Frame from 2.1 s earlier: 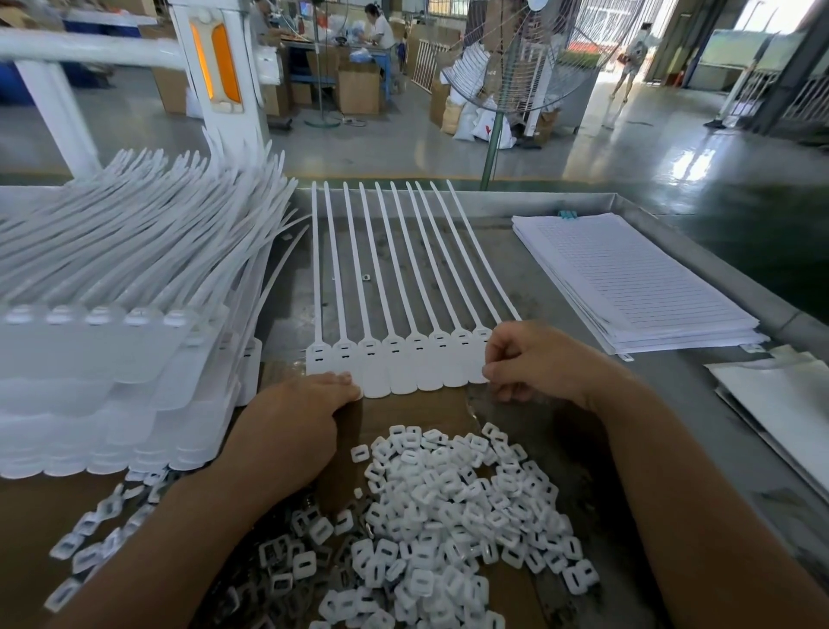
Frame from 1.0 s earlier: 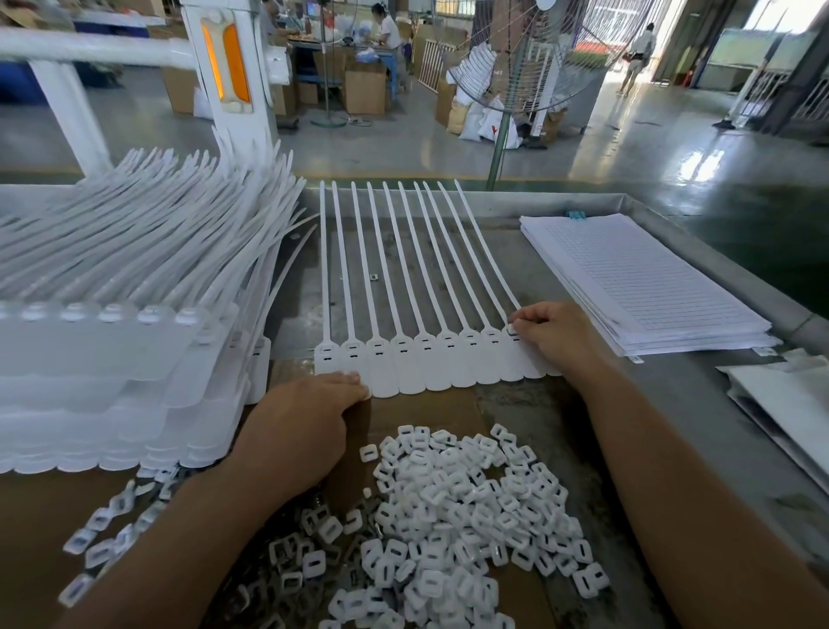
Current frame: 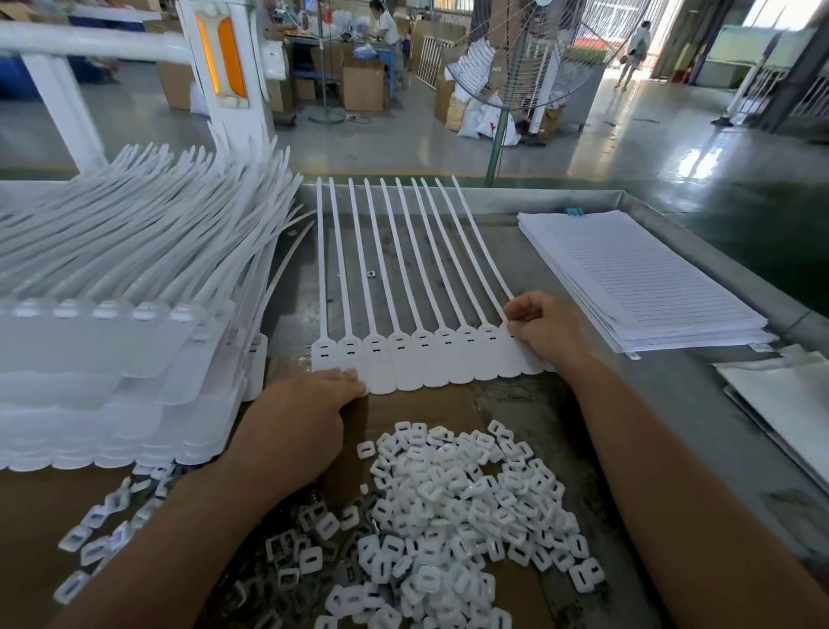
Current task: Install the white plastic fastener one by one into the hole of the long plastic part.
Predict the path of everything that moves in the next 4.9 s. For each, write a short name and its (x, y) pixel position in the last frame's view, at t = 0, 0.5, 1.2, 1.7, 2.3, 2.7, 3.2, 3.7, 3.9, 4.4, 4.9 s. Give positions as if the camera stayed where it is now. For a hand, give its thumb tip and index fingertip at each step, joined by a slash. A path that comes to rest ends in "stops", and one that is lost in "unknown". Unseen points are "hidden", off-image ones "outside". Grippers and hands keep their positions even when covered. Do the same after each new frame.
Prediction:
small white plastic fastener: hidden hidden (496, 426) (494, 425) (530, 325) (552, 316) (531, 324) stops
left hand: (333, 388)/(376, 352) (336, 387)/(377, 350) (332, 389)/(372, 348) (333, 390)/(373, 349) (335, 389)/(374, 348) (333, 389)/(376, 348) (333, 390)/(376, 349) (334, 390)/(375, 347) (334, 390)/(375, 347) (332, 392)/(373, 348) (324, 377)/(355, 353)
right hand: (505, 326)/(502, 314) (509, 325)/(506, 315) (484, 415)/(480, 409) (486, 413)/(485, 415) (532, 319)/(524, 328) (554, 312)/(548, 309) (532, 319)/(524, 322) (529, 325)/(519, 322) (527, 324)/(519, 316) (532, 324)/(529, 312) (520, 367)/(516, 322)

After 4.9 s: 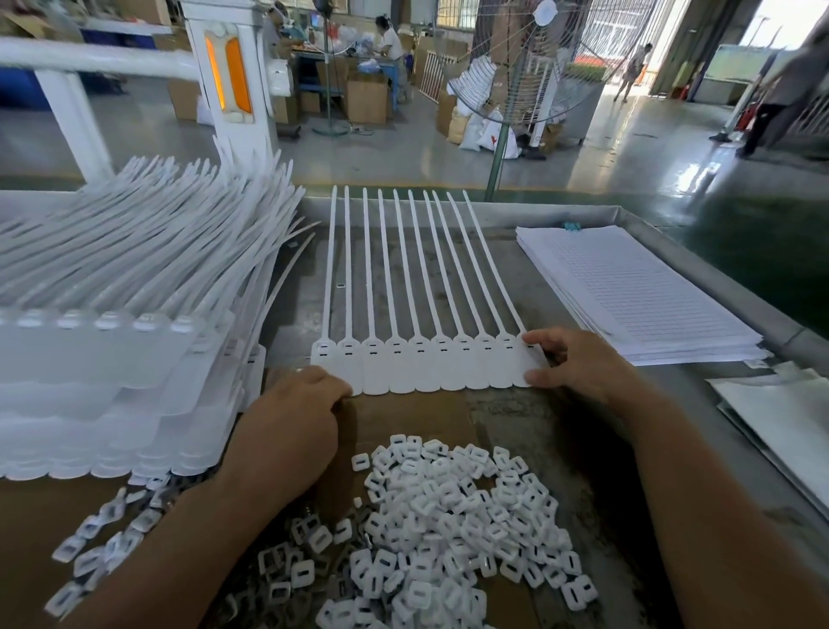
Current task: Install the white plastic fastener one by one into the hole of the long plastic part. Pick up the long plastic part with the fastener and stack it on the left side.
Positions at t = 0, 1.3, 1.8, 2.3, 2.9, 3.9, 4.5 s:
white plastic seal tie strip: (416, 310) (415, 291) stops
white plastic seal tie strip: (97, 288) (97, 288) (75, 289) (119, 190) (428, 224) (441, 263) (436, 296)
small white plastic fastener: (525, 337) (517, 315) (517, 315) (517, 315) (517, 315) hidden hidden
left hand: (321, 388)/(353, 364) (363, 393)/(370, 394) unknown
right hand: (517, 380)/(514, 335) (376, 341)/(367, 340) (122, 394)/(162, 343) (295, 213)/(278, 189) (379, 355)/(385, 346) (563, 318)/(569, 310) (549, 327)/(552, 323)

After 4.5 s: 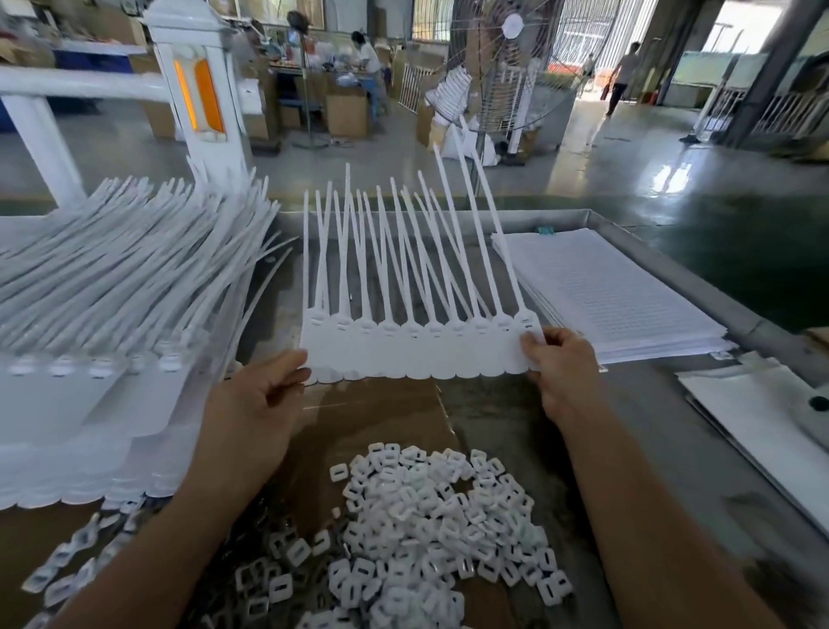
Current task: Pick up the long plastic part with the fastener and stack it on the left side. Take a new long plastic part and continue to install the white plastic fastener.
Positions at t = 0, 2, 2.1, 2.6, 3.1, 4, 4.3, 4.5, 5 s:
white plastic seal tie strip: (409, 305) (403, 326) stops
bunch of small metal clips: (266, 542) (280, 569) (300, 517) (344, 484) stops
small metal clip: hidden hidden hidden hidden (365, 400) (321, 355) stops
left hand: (300, 381)/(305, 341) (313, 392)/(337, 373) (313, 396)/(337, 376) (322, 397)/(347, 378) (323, 398)/(348, 374) (317, 407)/(350, 378) (321, 407)/(351, 379) (319, 409)/(351, 382) (316, 407)/(349, 375)
right hand: (522, 330)/(525, 326) (278, 556)/(252, 541) (314, 508)/(296, 500) (345, 441)/(328, 423) (363, 399)/(359, 397) (328, 344)/(329, 351) (330, 347)/(336, 358) (325, 343)/(325, 341) (321, 352)/(318, 343)

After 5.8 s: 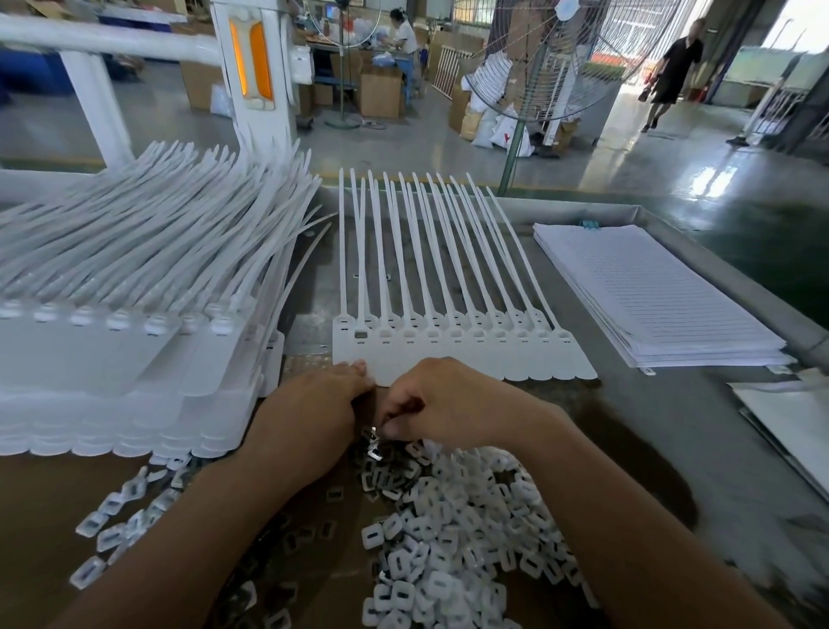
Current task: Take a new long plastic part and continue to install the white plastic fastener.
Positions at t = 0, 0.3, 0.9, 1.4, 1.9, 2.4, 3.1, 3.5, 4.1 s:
small metal clip: (376, 432) (384, 398) (393, 322) (383, 335) stops
small metal clip: hidden hidden hidden hidden hidden hidden hidden (380, 410) (414, 323)
left hand: (354, 386)/(386, 350) (351, 383)/(390, 349) (348, 384)/(387, 350) (349, 387)/(386, 353) (349, 389)/(384, 356) (353, 386)/(387, 367) (351, 392)/(390, 375) (350, 391)/(393, 359) (346, 387)/(385, 352)
right hand: (376, 426)/(371, 429) (390, 397)/(370, 400) (392, 325)/(390, 325) (390, 326)/(382, 335) (378, 332)/(379, 326) (369, 387)/(367, 380) (367, 421)/(370, 421) (376, 413)/(377, 406) (414, 316)/(407, 315)

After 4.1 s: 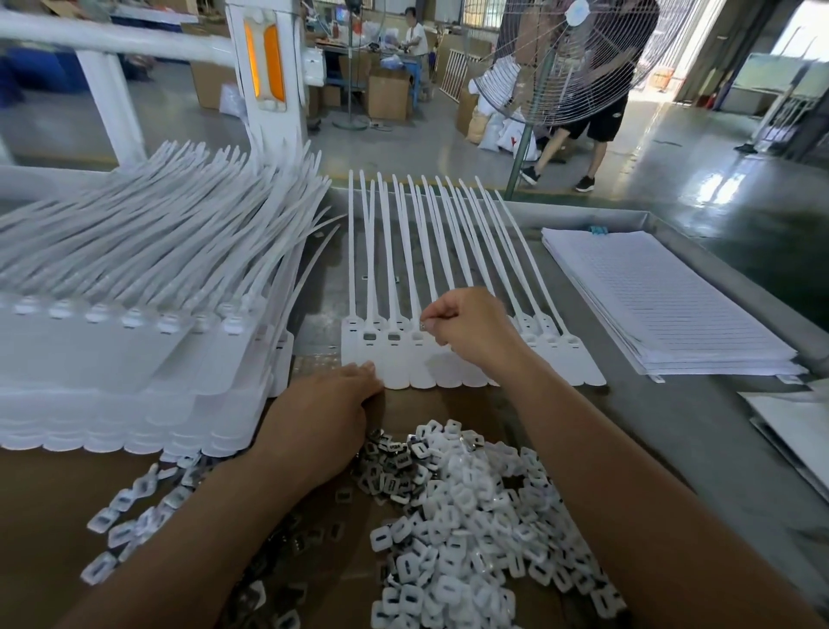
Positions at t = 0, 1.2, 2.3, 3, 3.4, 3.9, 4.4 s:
small metal clip: (422, 326) (414, 340) stops
small metal clip: hidden hidden (393, 393) (442, 329) (436, 340) stops
right hand: (422, 319)/(415, 318) (425, 325)/(423, 325) (387, 390)/(396, 390) (442, 327)/(436, 321) (441, 330)/(426, 332) (440, 331)/(425, 338) (434, 332)/(433, 331)

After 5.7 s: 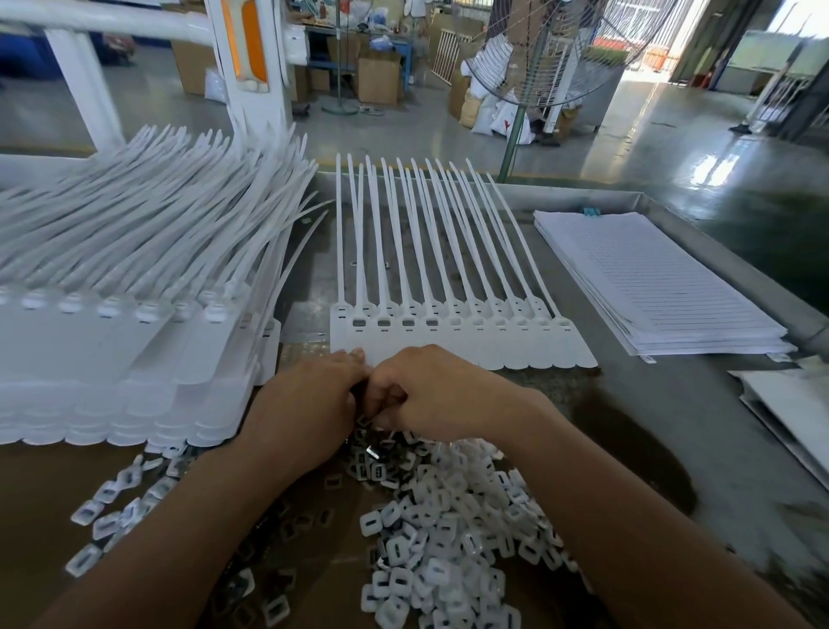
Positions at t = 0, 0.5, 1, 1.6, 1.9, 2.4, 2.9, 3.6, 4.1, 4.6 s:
small metal clip: hidden (375, 414) (425, 337) (455, 321) stops
small metal clip: hidden hidden hidden hidden hidden hidden hidden (377, 386) (445, 314) (479, 317)
left hand: (349, 381)/(389, 370) (351, 378)/(391, 364) (344, 375)/(384, 338) (345, 368)/(385, 337) (346, 371)/(384, 336) (347, 369)/(383, 334) (349, 372)/(391, 344) (348, 379)/(392, 359) (344, 372)/(384, 335) (347, 369)/(385, 335)
right hand: (372, 414)/(356, 409) (374, 398)/(366, 401) (421, 329)/(418, 339) (462, 312)/(450, 321) (457, 313)/(454, 315) (470, 317)/(448, 313) (382, 386)/(373, 381) (375, 385)/(373, 378) (438, 316)/(438, 306) (479, 309)/(470, 308)

